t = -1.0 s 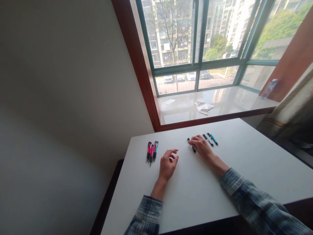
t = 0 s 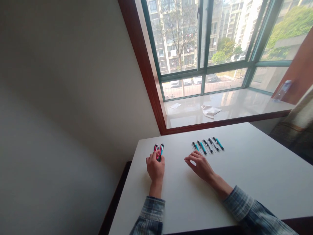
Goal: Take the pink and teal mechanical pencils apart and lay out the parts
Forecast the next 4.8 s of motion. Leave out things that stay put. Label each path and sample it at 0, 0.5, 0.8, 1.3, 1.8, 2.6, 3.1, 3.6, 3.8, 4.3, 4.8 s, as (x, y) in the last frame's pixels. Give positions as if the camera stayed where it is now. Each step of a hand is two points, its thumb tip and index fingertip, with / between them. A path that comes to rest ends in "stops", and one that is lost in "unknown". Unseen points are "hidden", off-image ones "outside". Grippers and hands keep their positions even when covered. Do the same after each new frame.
pink mechanical pencil (barrel): (155, 149) (155, 149) (157, 152) (155, 151) (153, 163) (185, 173) (188, 173) (188, 172) (188, 172) (185, 170) (176, 171)
left hand: (160, 155)/(160, 150) (152, 162)/(152, 157) (152, 160)/(153, 160) (147, 155)/(147, 155) (144, 152)/(142, 152) (194, 169)/(193, 163) (195, 172)/(197, 170) (194, 171)/(197, 169) (193, 171)/(197, 168) (187, 167)/(190, 164) (178, 164)/(177, 161)
right hand: (187, 159)/(185, 161) (190, 159)/(188, 161) (189, 158)/(188, 161) (188, 159)/(187, 162) (187, 159)/(186, 163) (192, 162)/(189, 170) (200, 166)/(206, 176) (199, 166)/(199, 171) (199, 165)/(198, 169) (204, 163)/(202, 162) (205, 162)/(203, 158)

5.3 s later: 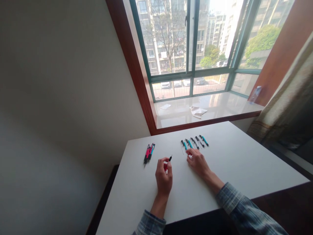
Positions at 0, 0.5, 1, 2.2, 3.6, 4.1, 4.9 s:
pink mechanical pencil (barrel): (166, 166) (168, 164) (169, 166) (171, 165) (179, 169) (180, 177) (181, 176)
black pencil grip: hidden (172, 158) (173, 159) (177, 158) (183, 167) (185, 171) (183, 167)
left hand: (169, 163)/(170, 160) (171, 163)/(172, 158) (172, 164)/(172, 162) (175, 163)/(175, 162) (182, 168)/(182, 171) (182, 174)/(186, 176) (183, 175)/(186, 176)
right hand: (190, 157)/(186, 154) (189, 155)/(186, 152) (192, 157)/(190, 153) (188, 156)/(187, 160) (185, 161)/(192, 170) (183, 164)/(192, 172) (183, 169)/(183, 155)

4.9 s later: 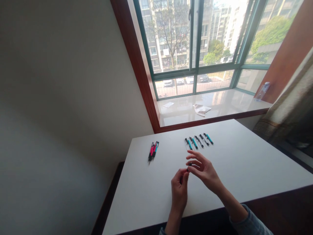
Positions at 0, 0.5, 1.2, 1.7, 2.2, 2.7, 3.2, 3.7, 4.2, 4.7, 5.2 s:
pink mechanical pencil (barrel): (186, 173) (185, 173) (185, 174) (185, 174) (185, 171) (184, 173) (184, 170) (184, 170) (183, 171) (182, 171) (179, 175)
black pencil grip: (189, 164) (187, 166) (187, 165) (187, 165) (186, 163) (203, 140) (201, 158) (193, 153) stops
thin inner lead tube: hidden hidden hidden hidden hidden (186, 166) (183, 162) (183, 162) (183, 162) (184, 163) (196, 158)
left hand: (188, 172)/(191, 173) (185, 171)/(190, 174) (185, 171)/(191, 174) (185, 170)/(191, 176) (184, 170)/(191, 176) (184, 171)/(190, 173) (183, 169)/(188, 172) (183, 169)/(188, 173) (182, 169)/(188, 173) (182, 170)/(187, 177) (185, 171)/(187, 176)
right hand: (189, 167)/(188, 152) (188, 166)/(187, 156) (188, 167)/(186, 154) (186, 168)/(184, 154) (187, 166)/(186, 155) (203, 146)/(203, 141) (203, 161)/(201, 153) (195, 156)/(194, 150) (195, 156)/(194, 152) (184, 169)/(182, 168) (196, 157)/(194, 158)

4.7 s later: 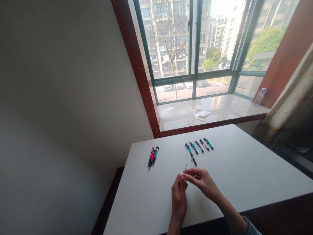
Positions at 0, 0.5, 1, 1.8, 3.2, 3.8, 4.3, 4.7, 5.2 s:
pink mechanical pencil (barrel): (183, 178) (180, 182) (178, 183) (174, 181) (179, 182) (185, 185) (183, 183) (182, 182) (179, 176)
thin inner lead tube: (185, 169) (197, 164) (188, 180) (193, 175) (194, 170) stops
left hand: (183, 177)/(188, 184) (186, 177)/(188, 183) (187, 177)/(188, 185) (180, 175)/(181, 177) (187, 177)/(187, 177) (196, 181)/(195, 185) (193, 179)/(190, 177) (191, 178)/(190, 178) (179, 176)/(185, 175)
right hand: (185, 175)/(183, 174) (197, 163)/(195, 164) (190, 185)/(188, 184) (197, 182)/(194, 175) (196, 174)/(193, 170) (191, 179)/(190, 181) (196, 160)/(195, 162) (192, 158)/(191, 160) (191, 179)/(190, 180)

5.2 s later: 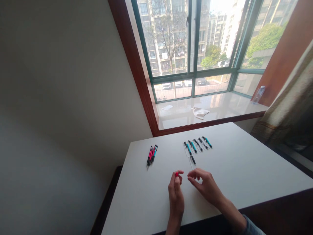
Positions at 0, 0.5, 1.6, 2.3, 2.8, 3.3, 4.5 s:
pink mechanical pencil (barrel): (177, 175) (181, 176) (195, 175) (207, 164) (205, 162) (204, 162) (197, 164)
left hand: (178, 175)/(184, 174) (183, 176)/(182, 168) (193, 181)/(191, 181) (189, 177)/(187, 177) stops
right hand: (190, 177)/(189, 179) (185, 190)/(186, 189) (202, 168)/(199, 165) (213, 164)/(215, 164) (207, 167)/(208, 166) (206, 169)/(203, 167) (199, 170)/(196, 164)

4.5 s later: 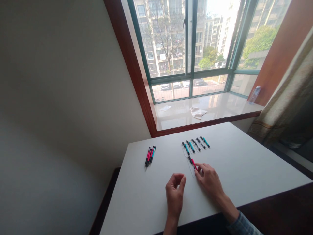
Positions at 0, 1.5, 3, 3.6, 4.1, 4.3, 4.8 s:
pink mechanical pencil with black grip: (148, 155) (148, 155) (148, 155) (148, 155) (149, 155) (149, 155) (136, 143)
left hand: (186, 177)/(186, 178) (186, 177)/(182, 169) (186, 177)/(184, 172) (159, 170)/(158, 170) (147, 162)/(145, 165) (147, 162)/(145, 165) (135, 155)/(129, 153)
right hand: (196, 170)/(194, 164) (193, 158)/(191, 159) (195, 155)/(193, 159) stops

